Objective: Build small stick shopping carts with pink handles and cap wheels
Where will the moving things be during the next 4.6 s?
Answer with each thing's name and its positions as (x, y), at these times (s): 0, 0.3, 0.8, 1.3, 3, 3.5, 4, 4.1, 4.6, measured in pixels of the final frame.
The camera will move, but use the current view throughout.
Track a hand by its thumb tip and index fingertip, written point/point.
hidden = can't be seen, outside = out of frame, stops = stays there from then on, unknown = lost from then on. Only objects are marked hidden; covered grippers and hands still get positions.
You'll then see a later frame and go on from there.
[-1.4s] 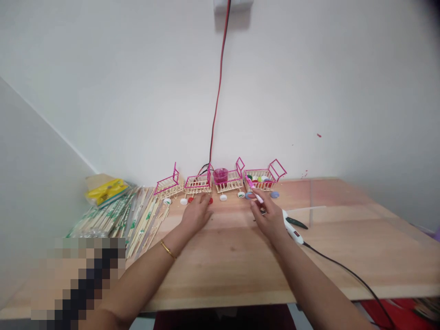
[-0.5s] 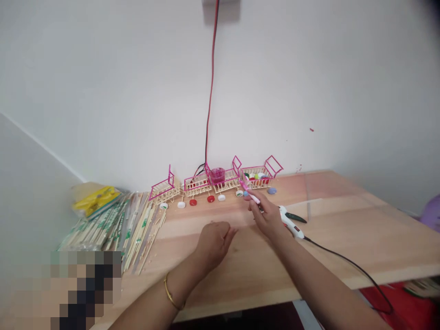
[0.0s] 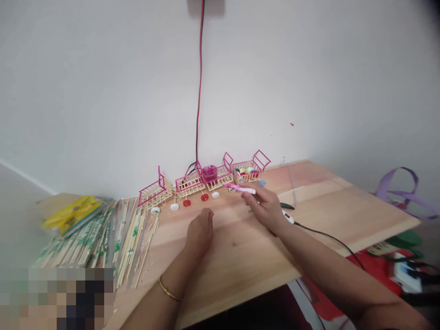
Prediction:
white and pink paintbrush: (243, 189) (222, 169) (212, 172) stops
thin bamboo stick: hidden hidden hidden hidden hidden (110, 227) (157, 216) (167, 213) (216, 201)
left hand: (210, 214)/(213, 218) (211, 213)/(205, 224) (209, 211)/(201, 218) (154, 202)/(151, 204) (140, 222)/(134, 218) (120, 216)/(116, 226) unknown
right hand: (246, 192)/(240, 185) (227, 168)/(224, 164) (213, 173)/(211, 172) (229, 198)/(225, 194) (236, 210)/(231, 209) (234, 213)/(229, 212) (234, 212)/(229, 211) (232, 213)/(227, 211) (215, 224)/(219, 229)

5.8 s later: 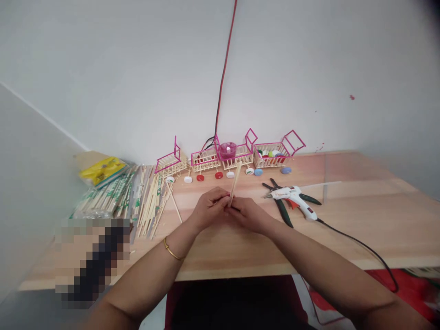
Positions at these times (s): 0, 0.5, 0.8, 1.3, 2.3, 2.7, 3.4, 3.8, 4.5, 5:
thin bamboo stick: (234, 185) (226, 195) (226, 209) (223, 205) (226, 194) (230, 193) (229, 191) (228, 191) (227, 192) (223, 191)
left hand: (231, 199)/(233, 204) (231, 198)/(229, 202) (231, 205)/(230, 212) (226, 196)/(225, 210) (198, 191)/(200, 195) (218, 197)/(219, 200) (213, 191)/(214, 190) (213, 192)/(212, 190) (213, 195)/(208, 194) (213, 195)/(209, 194)
right hand: (226, 209)/(225, 214) (234, 200)/(234, 204) (238, 198)/(230, 195) (239, 197)/(237, 200) (245, 189)/(241, 191) (245, 189)/(242, 191) (246, 187)/(243, 190) (246, 188)/(243, 190) (246, 189)/(243, 191) (239, 190)/(237, 191)

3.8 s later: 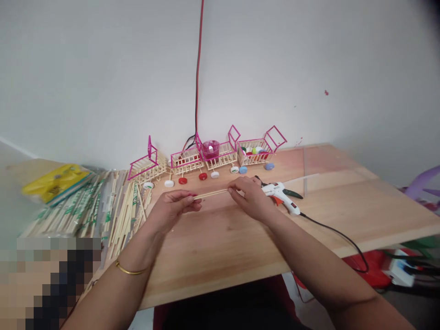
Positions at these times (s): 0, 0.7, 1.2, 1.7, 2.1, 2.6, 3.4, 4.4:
thin bamboo stick: (212, 194) (211, 196) (207, 194) (198, 186) (186, 171) (187, 169) (201, 184) (205, 190)
left hand: (195, 198)/(195, 195) (195, 202)/(190, 200) (196, 201)/(192, 199) (183, 189)/(182, 190) (172, 175)/(174, 173) (175, 176)/(174, 169) (199, 190)/(202, 188) (201, 199)/(202, 200)
right hand: (230, 190)/(228, 192) (231, 191)/(228, 193) (224, 192)/(222, 193) (215, 183)/(214, 184) (202, 166)/(202, 167) (203, 163)/(202, 165) (206, 185)/(206, 189) (287, 200)/(282, 195)

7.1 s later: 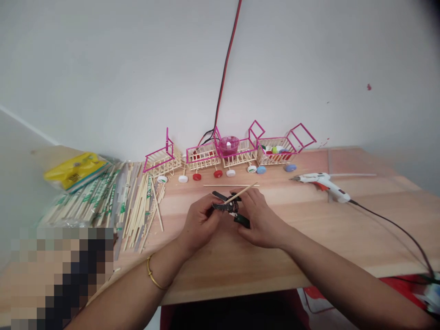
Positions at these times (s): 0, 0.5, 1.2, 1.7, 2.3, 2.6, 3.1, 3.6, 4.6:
dark green-handled cutting pliers: (234, 210) (240, 220) (243, 235) (263, 206) (269, 218) stops
thin bamboo stick: (232, 198) (228, 218) (218, 255) (211, 214) (201, 203) (197, 197) (226, 217) (216, 206) (220, 202)
thin bamboo stick: (230, 186) (230, 186) (230, 186) (230, 186) (231, 190) (233, 195) (229, 218) (207, 187) (221, 183)
short bamboo stick piece: hidden hidden hidden (210, 190) (226, 183) stops
left hand: (223, 207)/(228, 209) (228, 227)/(225, 182) (228, 244)/(239, 209) (217, 200)/(211, 181) (203, 189)/(204, 186) (200, 185)/(201, 185) (234, 216)/(236, 213) (214, 192)/(213, 189) (225, 203)/(227, 201)
right hand: (241, 223)/(229, 197) (252, 235)/(228, 210) (251, 244)/(223, 224) (266, 216)/(253, 194) (245, 189)/(242, 188) (255, 188)/(251, 189) (248, 194)/(242, 191) (223, 225)/(231, 218) (227, 223)/(228, 223)

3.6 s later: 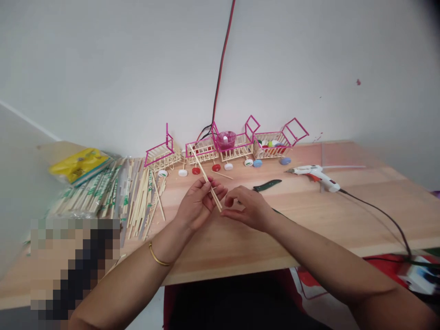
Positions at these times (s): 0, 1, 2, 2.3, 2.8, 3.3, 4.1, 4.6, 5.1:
dark green-handled cutting pliers: (260, 192) (260, 192) (260, 192) (260, 192) (262, 199) (246, 196) (236, 196) (238, 199) (239, 199)
thin bamboo stick: (214, 195) (218, 191) (231, 197) (231, 196) (216, 196) (211, 195) hidden hidden hidden
thin bamboo stick: (206, 178) (217, 174) (243, 186) (244, 185) (224, 179) (223, 178) (239, 185) (244, 189) (242, 185)
left hand: (212, 182)/(211, 180) (222, 192)/(224, 190) (233, 203)/(242, 201) (234, 201)/(240, 203) (223, 194)/(224, 199) (217, 193)/(223, 195) (218, 197)/(227, 195) (218, 201)/(227, 198) (226, 201)/(227, 212)
right hand: (221, 213)/(228, 206) (224, 211)/(226, 211) (232, 199)/(234, 203) (231, 198)/(234, 201) (265, 212)/(260, 193) (247, 208)/(239, 186) (237, 208)/(229, 185) (237, 208)/(229, 192) (243, 210)/(231, 198)

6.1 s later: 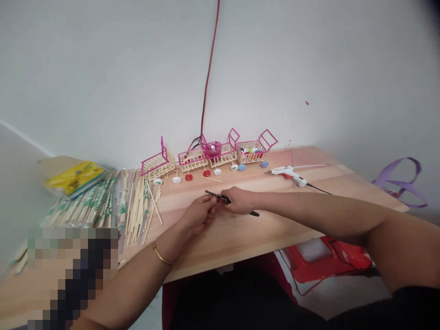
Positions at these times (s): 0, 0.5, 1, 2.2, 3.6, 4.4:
dark green-handled cutting pliers: (225, 200) (245, 189) (246, 182) stops
thin bamboo stick: hidden (216, 203) (212, 227) (203, 197) (211, 196) (176, 172)
thin bamboo stick: hidden hidden (212, 230) (207, 194) (217, 196) (199, 189)
left hand: (219, 197)/(220, 201) (223, 202)/(222, 209) (214, 231)/(215, 240) (205, 186)/(204, 183) (215, 191)/(217, 196) (190, 171)/(190, 176)
right hand: (225, 206)/(223, 205) (234, 193)/(234, 180) (197, 182)/(195, 184) (210, 206)/(214, 207) (218, 186)/(216, 185) (209, 201)/(201, 188)

